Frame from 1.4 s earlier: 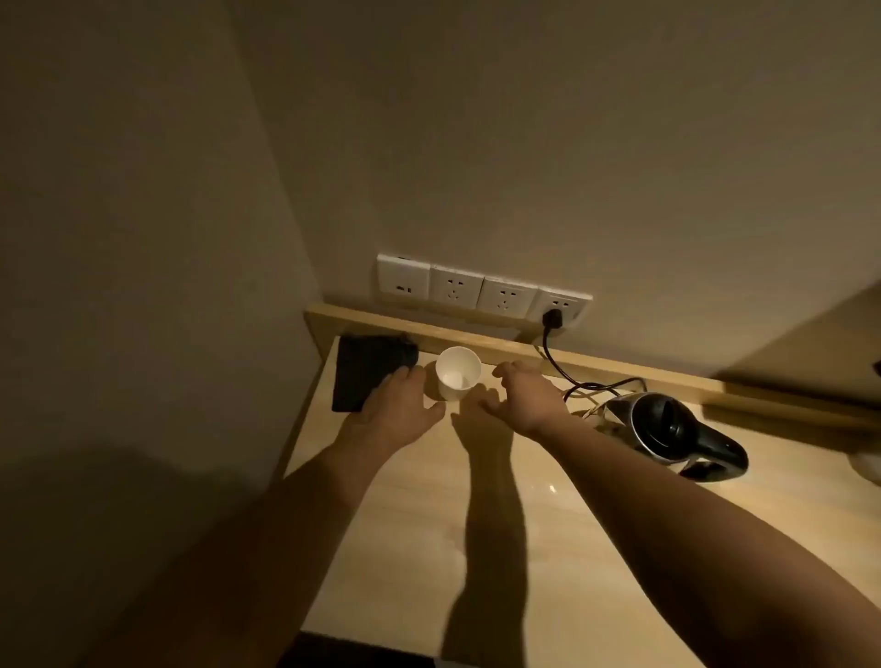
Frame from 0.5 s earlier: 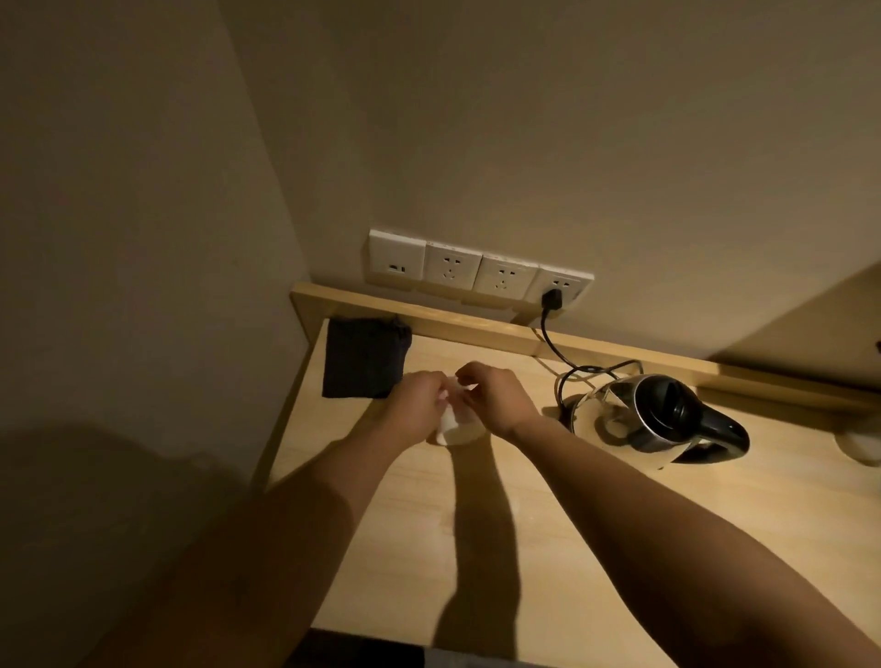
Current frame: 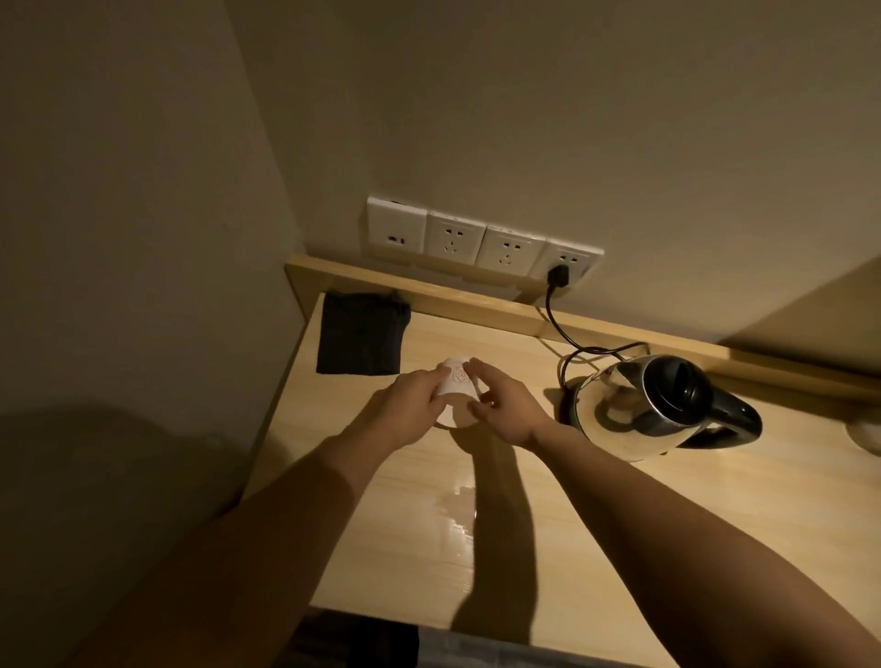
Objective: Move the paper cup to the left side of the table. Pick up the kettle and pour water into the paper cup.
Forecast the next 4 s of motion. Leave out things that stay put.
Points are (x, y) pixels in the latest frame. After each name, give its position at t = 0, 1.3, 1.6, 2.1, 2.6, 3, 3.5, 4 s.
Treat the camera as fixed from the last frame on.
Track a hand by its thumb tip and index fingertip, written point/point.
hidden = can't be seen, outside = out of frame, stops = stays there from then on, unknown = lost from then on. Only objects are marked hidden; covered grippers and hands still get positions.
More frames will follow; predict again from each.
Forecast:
white paper cup: (457, 393) (458, 446) stops
steel electric kettle with black handle: (655, 408) (655, 408) (655, 408) (681, 407) (672, 408) (632, 433) (591, 456) (578, 461)
left hand: (444, 391)/(446, 361) (493, 410)/(466, 364) (616, 445)/(560, 371) (673, 450)/(633, 399) (671, 451)/(628, 406) (656, 475)/(588, 428) (618, 491)/(547, 446) (595, 488)/(549, 464)
right hand: (470, 406)/(466, 363) (555, 400)/(557, 373) (688, 413)/(694, 359) (697, 432)/(691, 372) (695, 431)/(685, 365) (657, 450)/(641, 377) (603, 466)/(577, 391) (571, 463)/(550, 391)

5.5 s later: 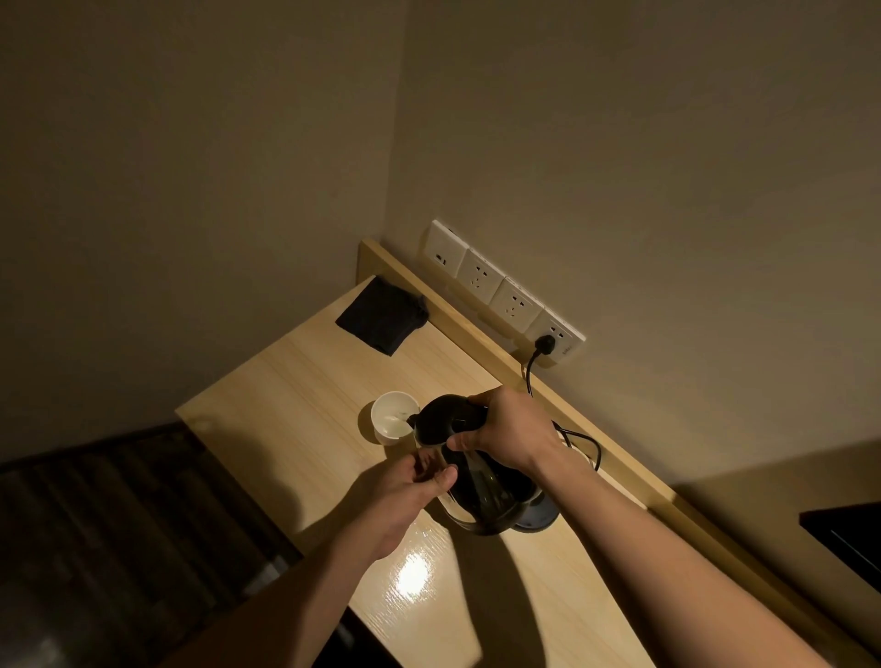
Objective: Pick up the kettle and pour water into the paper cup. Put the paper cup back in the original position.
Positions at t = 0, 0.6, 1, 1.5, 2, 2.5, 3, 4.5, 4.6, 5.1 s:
white paper cup: (394, 417) (394, 417) (394, 417) (394, 417) (394, 417) (394, 417) (394, 417) (405, 404) (414, 387) (444, 340)
steel electric kettle with black handle: (471, 457) (472, 459) (473, 460) (471, 460) (493, 450) (555, 468) (558, 473) (568, 486) stops
left hand: (456, 471)/(451, 459) (454, 471)/(451, 459) (453, 472)/(452, 458) (454, 475)/(451, 462) (495, 491)/(482, 439) (555, 508)/(538, 471) (562, 513)/(541, 480) (387, 415)/(404, 382) (396, 397)/(414, 365) (428, 344)/(446, 317)
right hand: (445, 437)/(466, 400) (441, 434)/(463, 408) (440, 435)/(465, 407) (441, 436)/(464, 407) (507, 475)/(527, 423) (575, 503)/(604, 457) (582, 509)/(604, 462) (384, 407)/(422, 388) (401, 396)/(433, 371) (432, 346)/(461, 328)

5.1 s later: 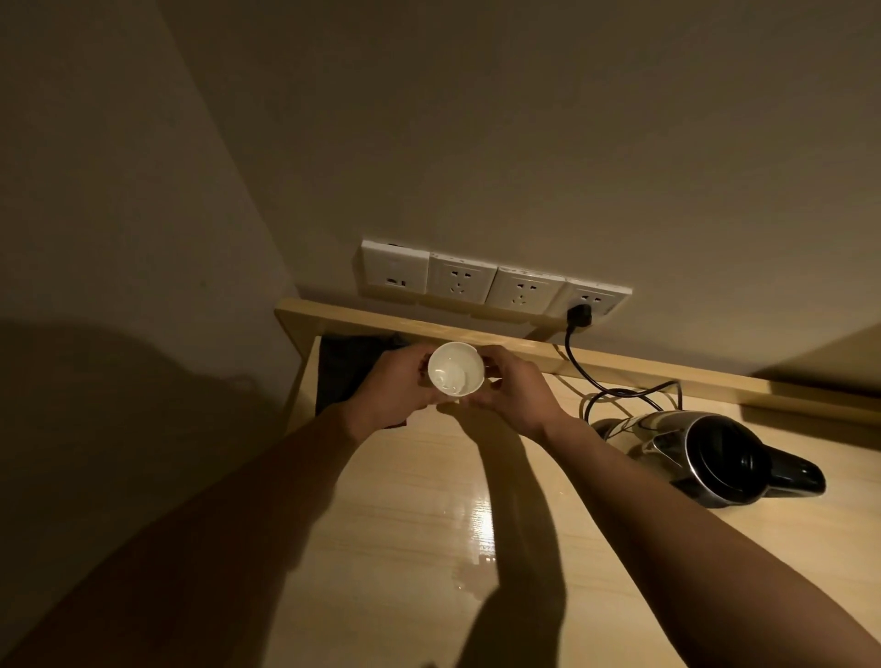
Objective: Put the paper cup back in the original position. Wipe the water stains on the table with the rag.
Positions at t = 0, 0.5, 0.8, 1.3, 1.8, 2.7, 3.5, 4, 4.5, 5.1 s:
dark grey rag: (355, 375) (355, 375) (355, 375) (362, 385) (343, 484) (321, 626) (452, 459) (450, 472) (451, 467) (438, 601)
left hand: (450, 398)/(446, 348) (415, 380)/(409, 350) (400, 377)/(374, 343) (402, 400)/(381, 355) (382, 509)/(362, 451) outside/(338, 602) (490, 483)/(467, 432) (368, 525)/(355, 474) (366, 518)/(354, 465) (364, 515)/(352, 464)
right hand: (459, 400)/(473, 353) (469, 431)/(498, 369) (481, 596)/(521, 495) (487, 648)/(540, 541) (490, 651)/(543, 542) (490, 655)/(543, 548) (491, 653)/(541, 544) (419, 486)/(447, 429) (399, 484)/(423, 426) (382, 638)/(404, 557)

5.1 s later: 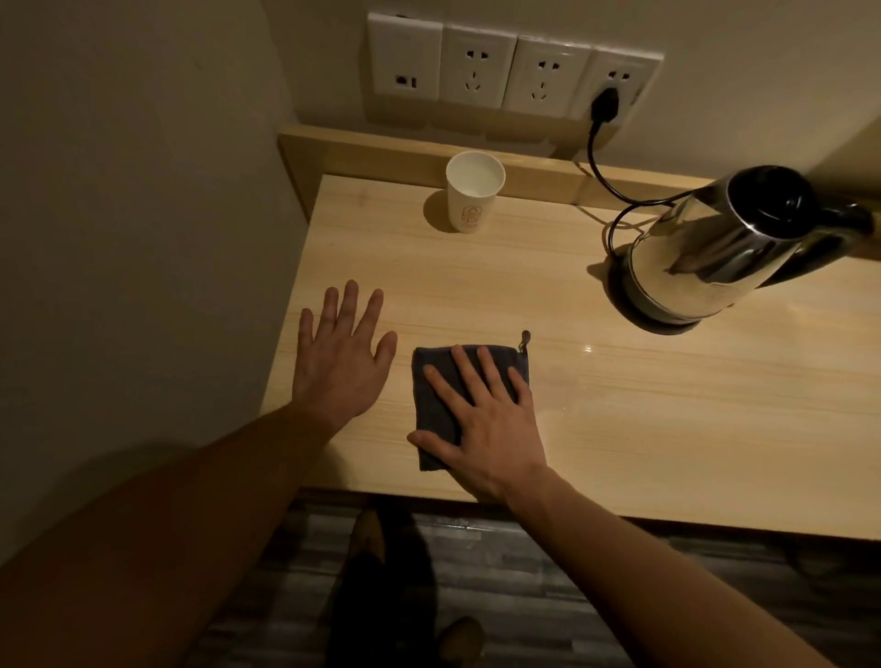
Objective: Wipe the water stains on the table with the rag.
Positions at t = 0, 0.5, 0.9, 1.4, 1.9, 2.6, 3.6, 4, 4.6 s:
dark grey rag: (469, 402) (498, 487) (576, 288) (529, 270) (540, 358) (548, 487) (569, 286) (597, 336) (630, 458)
left hand: (388, 330)/(371, 287) (435, 349)/(423, 303) (463, 359)/(446, 315) (464, 351)/(445, 306) (462, 347)/(445, 302) (460, 353)/(443, 308) (517, 388)/(496, 343) (520, 382)/(500, 328) (521, 382)/(501, 331)
right hand: (417, 428)/(432, 362) (478, 522)/(471, 491) (569, 259)/(561, 268) (496, 290)/(495, 248) (520, 365)/(501, 334) (525, 518)/(508, 467) (533, 312)/(544, 263) (556, 372)/(568, 315) (593, 496)/(591, 439)

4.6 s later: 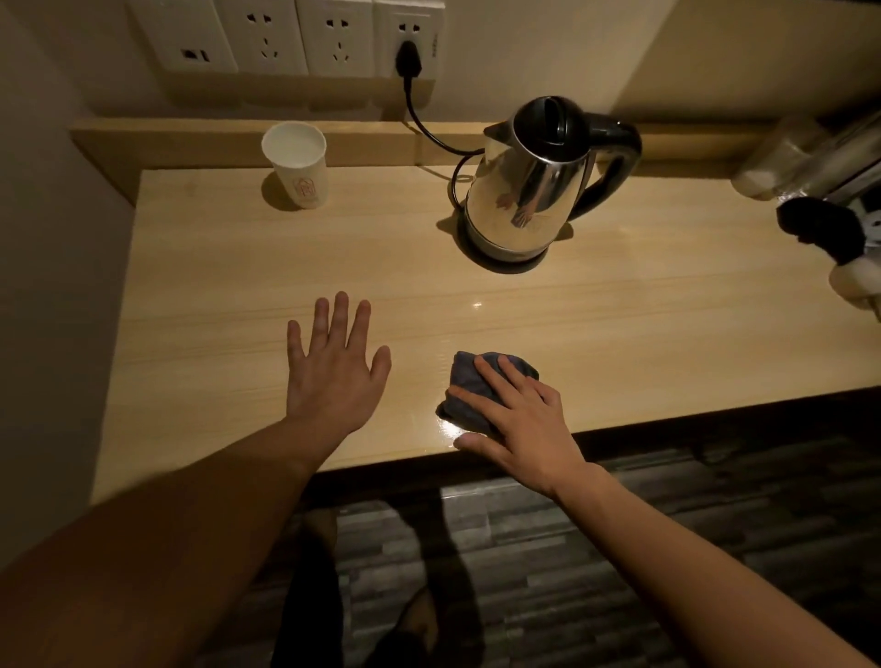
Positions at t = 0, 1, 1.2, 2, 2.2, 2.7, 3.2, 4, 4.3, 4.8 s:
dark grey rag: (487, 393) (531, 301) (532, 306) (559, 415) (608, 416) (579, 253) (588, 307) (538, 459) (461, 449) (212, 354)
left hand: (380, 345)/(357, 301) (437, 362)/(416, 317) (437, 362)/(415, 318) (436, 366)/(416, 320) (441, 365)/(420, 318) (433, 371)/(415, 325) (438, 367)/(418, 318) (437, 370)/(416, 338) (415, 383)/(466, 414) (138, 264)/(158, 288)
right hand: (458, 435)/(453, 384) (504, 325)/(500, 287) (507, 329)/(499, 295) (541, 444)/(529, 410) (604, 383)/(593, 410) (564, 254)/(561, 235) (566, 322)/(565, 289) (535, 447)/(520, 438) (490, 394)/(449, 392) (179, 279)/(201, 298)

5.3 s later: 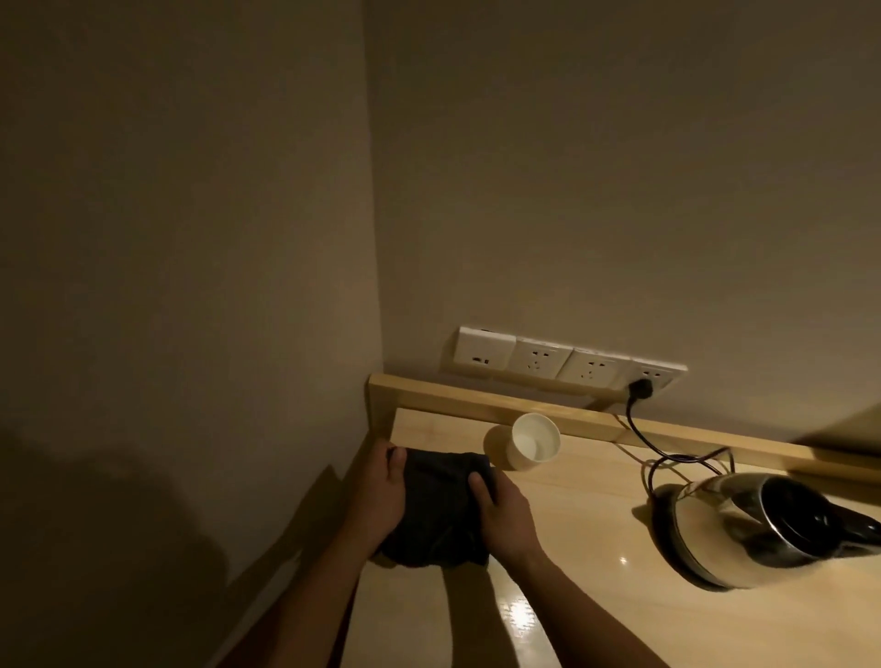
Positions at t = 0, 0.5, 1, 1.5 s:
dark grey rag: (436, 507) (438, 453) (439, 449) (438, 444)
left hand: (400, 445)/(408, 460) (412, 403)/(415, 411) (424, 435)/(420, 416) (436, 450)/(424, 414)
right hand: (470, 473)/(464, 478) (462, 439)/(466, 434) (438, 468)/(450, 428) (447, 488)/(456, 445)

